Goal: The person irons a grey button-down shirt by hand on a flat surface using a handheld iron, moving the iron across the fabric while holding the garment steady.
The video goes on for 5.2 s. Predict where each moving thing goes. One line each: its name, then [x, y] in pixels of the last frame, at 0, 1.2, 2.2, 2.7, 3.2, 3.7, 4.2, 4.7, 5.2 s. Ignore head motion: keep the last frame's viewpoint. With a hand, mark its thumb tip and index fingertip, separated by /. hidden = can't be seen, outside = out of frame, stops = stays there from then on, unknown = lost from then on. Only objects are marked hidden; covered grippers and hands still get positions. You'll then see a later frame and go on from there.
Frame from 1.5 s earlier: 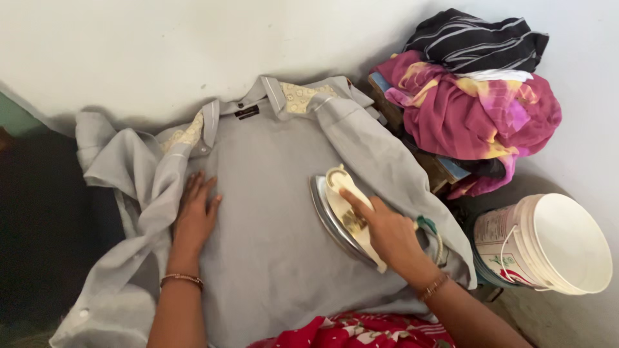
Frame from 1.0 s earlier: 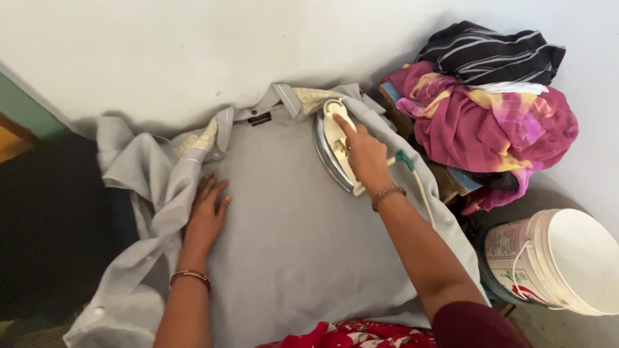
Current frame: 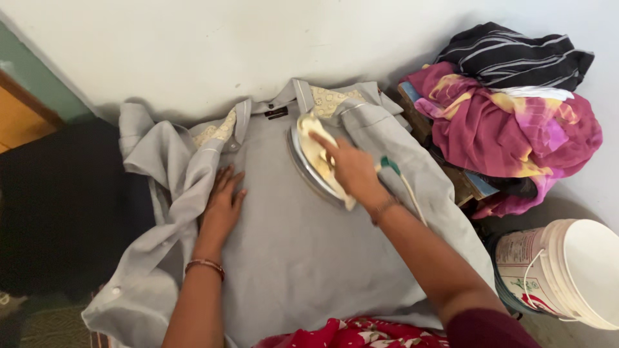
cream and silver clothes iron: [322, 159] [295, 177] [237, 222] [273, 186] [271, 253] [282, 169] [285, 303] [319, 205] [297, 288]
left hand: [244, 192]/[241, 174] [221, 178]/[217, 164] [140, 177]/[180, 156] [219, 174]/[221, 155] [272, 246]/[256, 203] [275, 169]/[275, 125] [263, 300]/[273, 252] [311, 196]/[318, 161] [284, 284]/[290, 242]
right hand: [334, 158]/[310, 133] [305, 174]/[279, 156] [259, 222]/[223, 211] [276, 197]/[269, 153] [368, 212]/[368, 185] [376, 199]/[372, 184] [375, 199]/[368, 186] [378, 197]/[370, 183] [382, 197]/[377, 178]

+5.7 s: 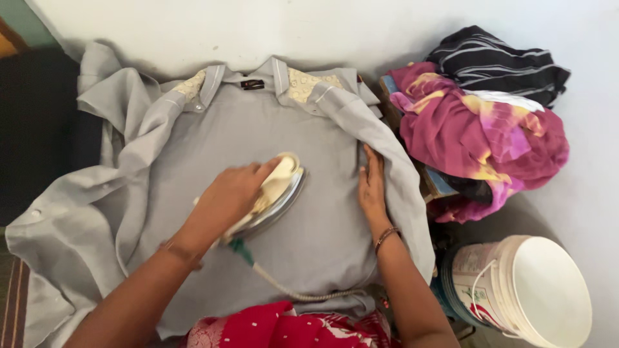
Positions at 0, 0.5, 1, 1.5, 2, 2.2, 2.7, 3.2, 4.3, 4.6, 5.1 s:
cream and silver clothes iron: [263, 199] [262, 240] [314, 189] [287, 223] [326, 167] [334, 157] [297, 223] [332, 163] [320, 190] [308, 236] [337, 191]
left hand: [256, 188]/[277, 158] [250, 238]/[278, 209] [312, 181]/[335, 157] [285, 218]/[300, 185] [323, 157]/[339, 130] [331, 144]/[346, 119] [290, 219]/[303, 183] [326, 150]/[343, 125] [317, 179]/[333, 151] [293, 233]/[320, 198] [332, 180]/[354, 153]
right hand: [368, 168]/[374, 146] [383, 169]/[383, 151] [391, 164]/[391, 151] [384, 164]/[386, 151] [369, 162]/[379, 147] [373, 159]/[379, 148] [364, 155]/[370, 154] [387, 145]/[391, 146] [391, 147]/[385, 146] stops

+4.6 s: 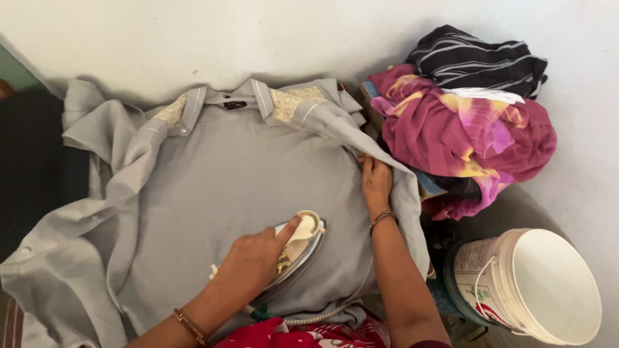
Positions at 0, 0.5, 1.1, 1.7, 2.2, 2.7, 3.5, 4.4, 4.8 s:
cream and silver clothes iron: [286, 254] [315, 205] [243, 242] [272, 172] [237, 197] [234, 154] [192, 153] [168, 222] [173, 171]
left hand: [272, 252]/[296, 214] [310, 194]/[329, 165] [239, 235]/[243, 197] [269, 158]/[274, 130] [235, 185]/[234, 152] [233, 141]/[230, 109] [181, 136]/[177, 107] [166, 212]/[148, 176] [167, 154]/[149, 125]
right hand: [369, 155]/[364, 155] [374, 155]/[367, 155] [368, 158]/[363, 159] [367, 161]/[362, 161] [360, 161]/[357, 161] stops

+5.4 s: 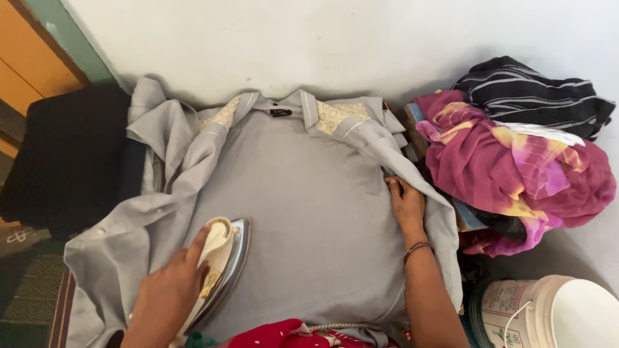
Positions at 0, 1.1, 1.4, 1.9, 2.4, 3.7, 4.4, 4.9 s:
cream and silver clothes iron: [214, 276] [247, 252] [267, 177] [278, 278] [299, 180] [301, 174] [285, 176] [259, 151]
left hand: [208, 270]/[204, 226] [244, 247]/[255, 210] [267, 167]/[271, 137] [271, 281]/[293, 242] [301, 171]/[308, 142] [309, 155]/[294, 151] [290, 158]/[276, 157] [262, 129]/[246, 127]

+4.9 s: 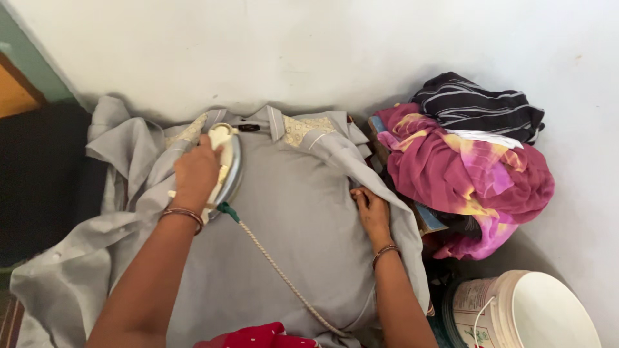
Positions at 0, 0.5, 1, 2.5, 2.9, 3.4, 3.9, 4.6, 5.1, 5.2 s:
cream and silver clothes iron: [220, 170] [201, 175] [275, 168] [266, 212] [226, 169] [200, 267] [212, 235] [236, 250] [247, 209] [251, 187]
left hand: [221, 148]/[206, 147] [204, 150]/[186, 149] [282, 147]/[269, 141] [276, 195]/[267, 183] [231, 149]/[216, 146] [202, 251]/[187, 242] [214, 218]/[201, 212] [242, 235]/[233, 222] [253, 194]/[242, 186] [255, 171]/[245, 165]

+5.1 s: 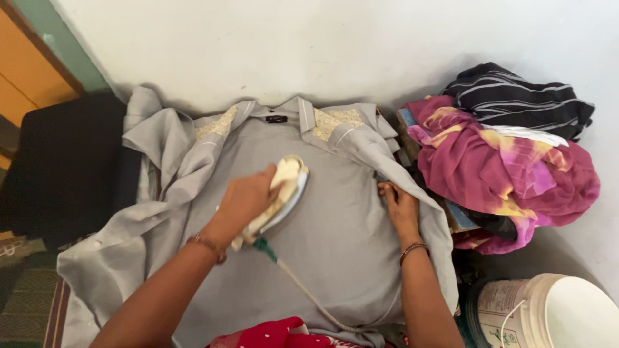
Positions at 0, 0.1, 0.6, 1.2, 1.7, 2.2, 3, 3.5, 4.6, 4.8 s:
cream and silver clothes iron: [276, 199] [279, 178] [281, 219] [280, 190] [276, 226] [279, 189] [274, 237] [281, 173] [270, 153] [272, 156]
left hand: [282, 185]/[271, 176] [284, 161]/[274, 155] [286, 206]/[274, 199] [287, 174]/[276, 167] [288, 217]/[275, 209] [289, 176]/[277, 168] [274, 229]/[270, 217] [276, 160]/[275, 154] [266, 144]/[265, 130] [266, 150]/[264, 138]

